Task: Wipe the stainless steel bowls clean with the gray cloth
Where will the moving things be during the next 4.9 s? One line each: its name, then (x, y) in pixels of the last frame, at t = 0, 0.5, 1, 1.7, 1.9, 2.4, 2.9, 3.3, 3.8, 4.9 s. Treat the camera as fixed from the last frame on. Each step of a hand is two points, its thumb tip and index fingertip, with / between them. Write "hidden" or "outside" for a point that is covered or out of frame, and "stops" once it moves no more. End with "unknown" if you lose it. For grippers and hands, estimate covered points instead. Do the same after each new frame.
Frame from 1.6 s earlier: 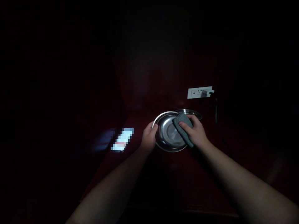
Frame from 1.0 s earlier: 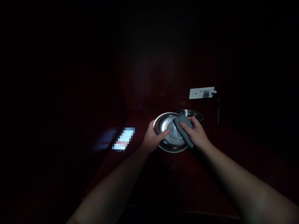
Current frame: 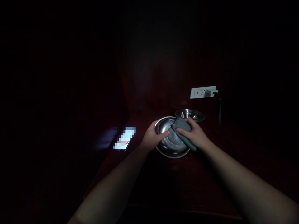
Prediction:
stainless steel bowl: (172, 137) (171, 137) (172, 130) (172, 132) (172, 133) (172, 136) (172, 134) (173, 128) stops
gray cloth: (183, 131) (182, 131) (187, 127) (184, 129) (183, 130) (183, 131) (183, 130) (187, 127) stops
left hand: (170, 133)/(165, 121) (169, 132)/(162, 121) (165, 130)/(159, 117) (170, 132)/(161, 117) (169, 132)/(162, 118) (170, 133)/(164, 119) (169, 134)/(160, 118) (162, 127)/(162, 119) (168, 132)/(160, 118) (168, 132)/(161, 120)
right hand: (177, 129)/(179, 122) (176, 130)/(179, 121) (182, 123)/(187, 117) (179, 127)/(183, 120) (179, 127)/(182, 121) (178, 129)/(181, 121) (177, 129)/(182, 119) (183, 122)/(189, 116) (181, 125)/(185, 119) (182, 123)/(186, 120)

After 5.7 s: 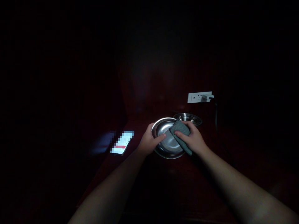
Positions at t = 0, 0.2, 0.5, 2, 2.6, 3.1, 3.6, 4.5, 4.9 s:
stainless steel bowl: (170, 138) (170, 139) (170, 140) (170, 139) (172, 142) (172, 144) (172, 136) (172, 138) (171, 133)
gray cloth: (180, 134) (180, 135) (180, 136) (182, 134) (182, 136) (182, 136) (185, 131) (186, 133) (186, 131)
left hand: (165, 136)/(160, 124) (166, 136)/(161, 124) (166, 136)/(161, 125) (164, 133)/(161, 129) (167, 134)/(163, 131) (165, 132)/(164, 130) (168, 137)/(162, 128) stops
right hand: (175, 133)/(179, 124) (175, 134)/(178, 125) (174, 134)/(178, 125) (177, 131)/(180, 126) (176, 133)/(178, 129) (176, 134)/(178, 128) (181, 126)/(184, 124) (180, 129)/(183, 125) (182, 125)/(185, 123)

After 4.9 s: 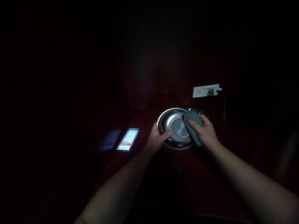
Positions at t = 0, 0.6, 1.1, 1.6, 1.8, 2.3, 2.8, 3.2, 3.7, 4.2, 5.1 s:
stainless steel bowl: (177, 129) (176, 134) (177, 135) (177, 131) (175, 132) (176, 134) (177, 135) stops
gray cloth: (192, 126) (189, 129) (189, 129) (193, 125) (191, 127) (192, 128) (191, 128) (192, 128) (191, 129) (189, 130) (189, 131)
left hand: (172, 132)/(166, 123) (169, 130)/(166, 125) (169, 131)/(166, 125) (168, 131)/(166, 122) (167, 129)/(165, 122) stops
right hand: (188, 120)/(191, 118) (184, 124)/(186, 121) (183, 124)/(185, 121) (190, 119)/(189, 118) (187, 120)/(187, 119) (186, 121)/(186, 120) (186, 122)/(185, 121) (186, 122)/(186, 121) (184, 125)/(185, 122) (183, 127)/(184, 122) (186, 123)/(183, 119)

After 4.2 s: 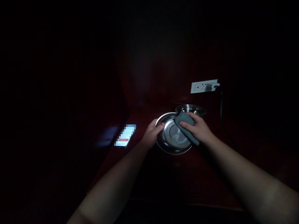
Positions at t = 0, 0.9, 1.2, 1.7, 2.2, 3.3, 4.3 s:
right hand: (180, 123)/(181, 118) (183, 119)/(180, 116) (181, 122)/(180, 116) (187, 116)/(181, 116) (185, 118)/(180, 115) (186, 115)/(186, 118) (179, 121)/(183, 118)

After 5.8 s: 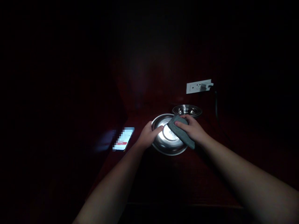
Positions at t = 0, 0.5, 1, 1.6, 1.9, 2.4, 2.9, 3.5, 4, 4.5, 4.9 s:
stainless steel bowl: (170, 134) (173, 122) (169, 126) (169, 132) (172, 130) (169, 128) (169, 133) (171, 136) (172, 125) (170, 128) (170, 131)
gray cloth: (180, 130) (188, 121) (184, 126) (183, 128) (187, 125) (183, 127) (183, 130) (183, 131) (189, 122) (185, 128) (184, 131)
right hand: (175, 123)/(178, 119) (188, 111)/(190, 114) (183, 115)/(183, 117) (179, 119)/(179, 119) (184, 114)/(182, 116) (180, 117)/(181, 117) (178, 120)/(179, 119) (177, 122)/(177, 120) (188, 112)/(187, 114) (181, 118)/(180, 118) (178, 124)/(179, 118)

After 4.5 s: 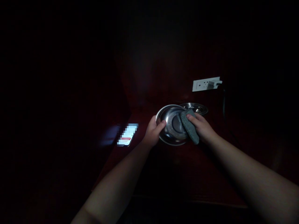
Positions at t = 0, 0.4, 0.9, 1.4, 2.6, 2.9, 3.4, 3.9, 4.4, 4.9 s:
stainless steel bowl: (174, 125) (174, 128) (174, 128) (174, 124) (174, 130) (174, 127) (173, 125) (174, 130) stops
right hand: (186, 115)/(185, 116) (182, 121)/(183, 116) (184, 117)/(186, 115) (188, 113)/(186, 114) (180, 122)/(183, 116) (184, 117)/(187, 113) (186, 114)/(185, 114) (182, 118)/(183, 117) stops

